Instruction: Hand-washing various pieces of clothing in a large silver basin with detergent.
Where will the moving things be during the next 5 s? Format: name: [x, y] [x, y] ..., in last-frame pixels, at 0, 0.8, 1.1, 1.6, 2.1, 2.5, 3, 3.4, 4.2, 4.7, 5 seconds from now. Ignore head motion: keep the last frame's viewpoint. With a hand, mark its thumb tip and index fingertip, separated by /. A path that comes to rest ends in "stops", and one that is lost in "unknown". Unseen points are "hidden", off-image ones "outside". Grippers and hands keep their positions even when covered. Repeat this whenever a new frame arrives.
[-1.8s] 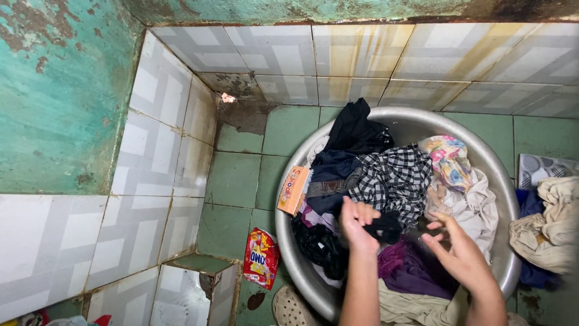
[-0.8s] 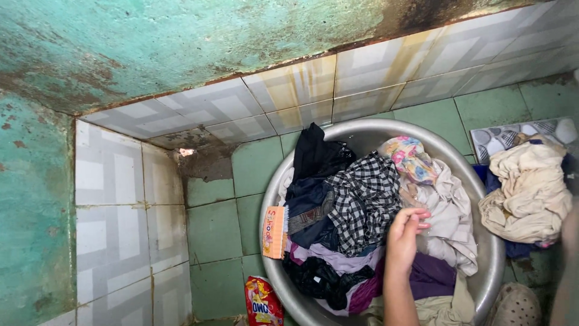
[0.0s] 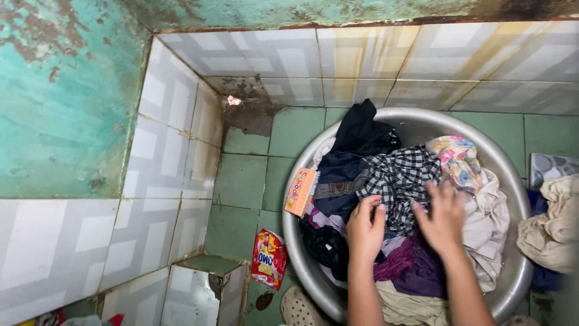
floral print garment: [456, 160] [456, 160] [447, 149] [451, 173] [418, 222] [416, 231] [445, 242] [449, 237] [465, 235] [447, 254] [428, 251]
left hand: [380, 206]/[377, 197] [391, 237]/[380, 215] [394, 237]/[379, 216] [392, 234]/[376, 215] [397, 220]/[375, 198] [393, 226]/[372, 210] [413, 252]/[420, 215] [411, 224]/[404, 210] [454, 263]/[432, 218] [433, 267]/[425, 252] [417, 271]/[422, 261]
right hand: [422, 206]/[434, 184] [399, 226]/[408, 202] [441, 172]/[448, 164] [435, 196]/[446, 198] [422, 232]/[410, 225] [455, 230]/[437, 213] [510, 220]/[502, 188] [477, 217]/[468, 209] [476, 250]/[475, 227] [467, 278]/[462, 233] [456, 231]/[463, 203]

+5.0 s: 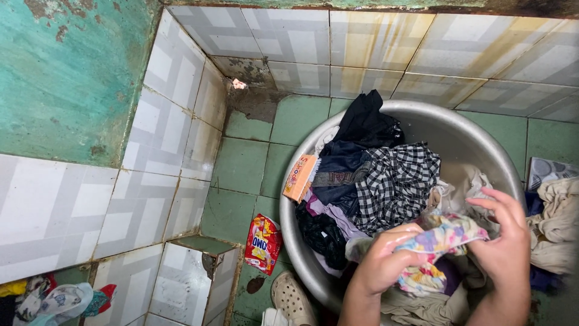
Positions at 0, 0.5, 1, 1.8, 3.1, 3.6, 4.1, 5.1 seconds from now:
floral print garment: [434, 246] [443, 225] [500, 200] [452, 204] [471, 220] [396, 219] [394, 220] [415, 212]
orange scrub brush: [300, 177] [300, 177] [300, 177] [300, 177] [300, 177] [300, 177] [302, 180] [337, 174]
left hand: [426, 263]/[431, 253] [397, 228]/[380, 204] [446, 262]/[469, 223] [433, 245]/[423, 235] [462, 258]/[460, 234] [343, 205]/[327, 170] [315, 191]/[292, 175] [358, 187]/[336, 164]
right hand: [464, 228]/[474, 200] [504, 226]/[511, 234] [534, 228]/[532, 217] [430, 229]/[434, 220] [554, 222]/[543, 215] [460, 212]/[455, 222] [435, 217]/[438, 212] [480, 204]/[459, 196]

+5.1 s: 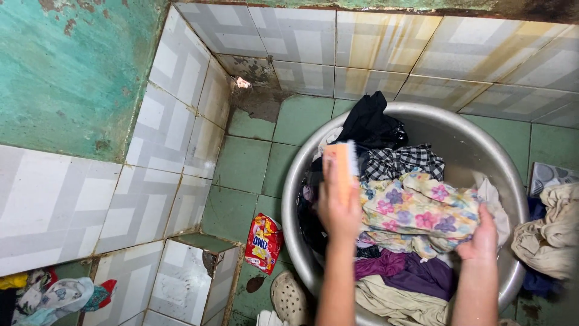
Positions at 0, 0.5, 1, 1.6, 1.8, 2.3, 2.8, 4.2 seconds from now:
floral print garment: [416, 213] [416, 211] [421, 213] [428, 213] [400, 210] [427, 219] stops
orange scrub brush: [339, 172] [318, 176] [367, 186] [373, 187] [419, 200] [320, 180] [346, 187] [335, 193]
left hand: [360, 186]/[338, 163] [350, 190]/[339, 170] [386, 205]/[379, 181] [384, 203]/[375, 181] [419, 218]/[410, 195] [348, 193]/[331, 176] [366, 199]/[355, 181] [357, 204]/[342, 189]
right hand: [481, 205]/[460, 197] [490, 206]/[463, 200] [478, 202]/[459, 199] [492, 203]/[469, 198] [476, 205]/[456, 202] [519, 214]/[494, 206] [501, 217]/[479, 211] [510, 217]/[487, 209]

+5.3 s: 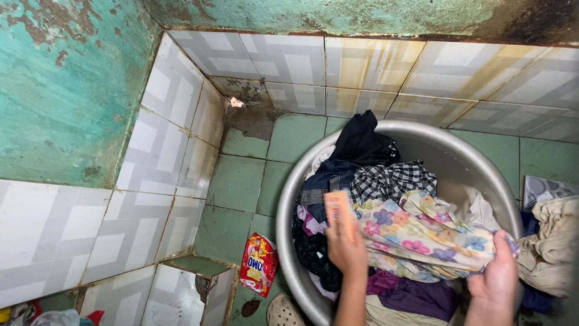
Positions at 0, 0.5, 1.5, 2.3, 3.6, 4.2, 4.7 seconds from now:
floral print garment: [423, 235] [424, 238] [431, 239] [432, 244] [419, 237] [443, 271] [409, 236]
orange scrub brush: [339, 214] [363, 207] [370, 208] [385, 225] [328, 208] stops
left hand: [353, 224]/[336, 211] [371, 219]/[365, 200] [378, 224]/[369, 207] [396, 245]/[397, 231] [405, 253]/[400, 230] [408, 259]/[403, 242] [407, 250]/[405, 218]
right hand: [501, 231]/[480, 225] [484, 236]/[473, 233] [492, 236]/[479, 233] [524, 257]/[513, 251] [464, 252]/[448, 234] [487, 265]/[480, 247] [436, 233]/[469, 221]

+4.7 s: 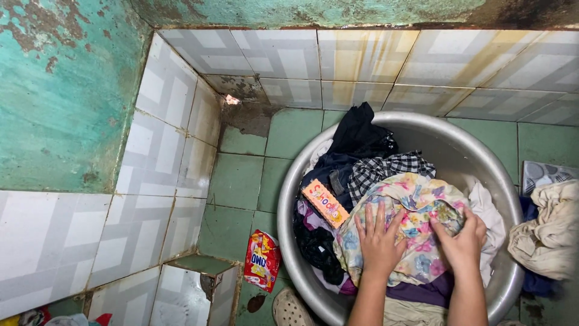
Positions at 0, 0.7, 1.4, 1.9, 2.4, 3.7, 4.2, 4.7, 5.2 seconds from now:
floral print garment: [407, 226] [401, 227] [408, 227] [413, 227] [405, 224] [395, 224] [388, 219] [395, 229] [409, 227]
orange scrub brush: [326, 203] [326, 206] [394, 225] [394, 231] [394, 226] [385, 223] [360, 204] [341, 195] [363, 211]
left hand: [406, 241]/[402, 209] [337, 221]/[323, 201] [408, 234]/[403, 210] [406, 238]/[410, 222] [401, 235]/[409, 217] [395, 233]/[398, 212] [373, 208]/[370, 190] [339, 191]/[339, 177] [373, 218]/[367, 198]
right hand: [435, 222]/[467, 209] [437, 218]/[435, 212] [479, 216]/[460, 213] [486, 221]/[466, 215] [459, 224]/[443, 219] [448, 227]/[432, 228] [429, 248]/[412, 245] [451, 248]/[432, 246] [483, 225]/[471, 226]

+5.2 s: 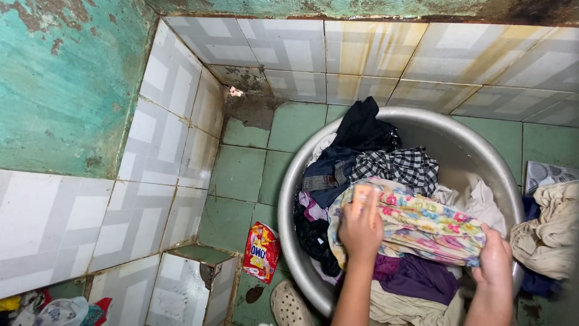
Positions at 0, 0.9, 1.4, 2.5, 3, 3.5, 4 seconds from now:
floral print garment: [410, 224] [390, 223] [381, 219] [411, 222] stops
orange scrub brush: [365, 206] [412, 224] [417, 223] [394, 208] [357, 204] [384, 206] [384, 209]
left hand: [375, 213]/[369, 193] [418, 232]/[416, 211] [417, 232]/[408, 208] [410, 222]/[404, 202] [383, 213]/[369, 193] [406, 221]/[399, 198] [407, 221]/[398, 201]
right hand: [484, 224]/[472, 224] [467, 222]/[457, 220] [457, 219]/[446, 219] [478, 225]/[467, 224] [492, 225]/[481, 221] [484, 227]/[473, 223] [476, 231]/[465, 230]

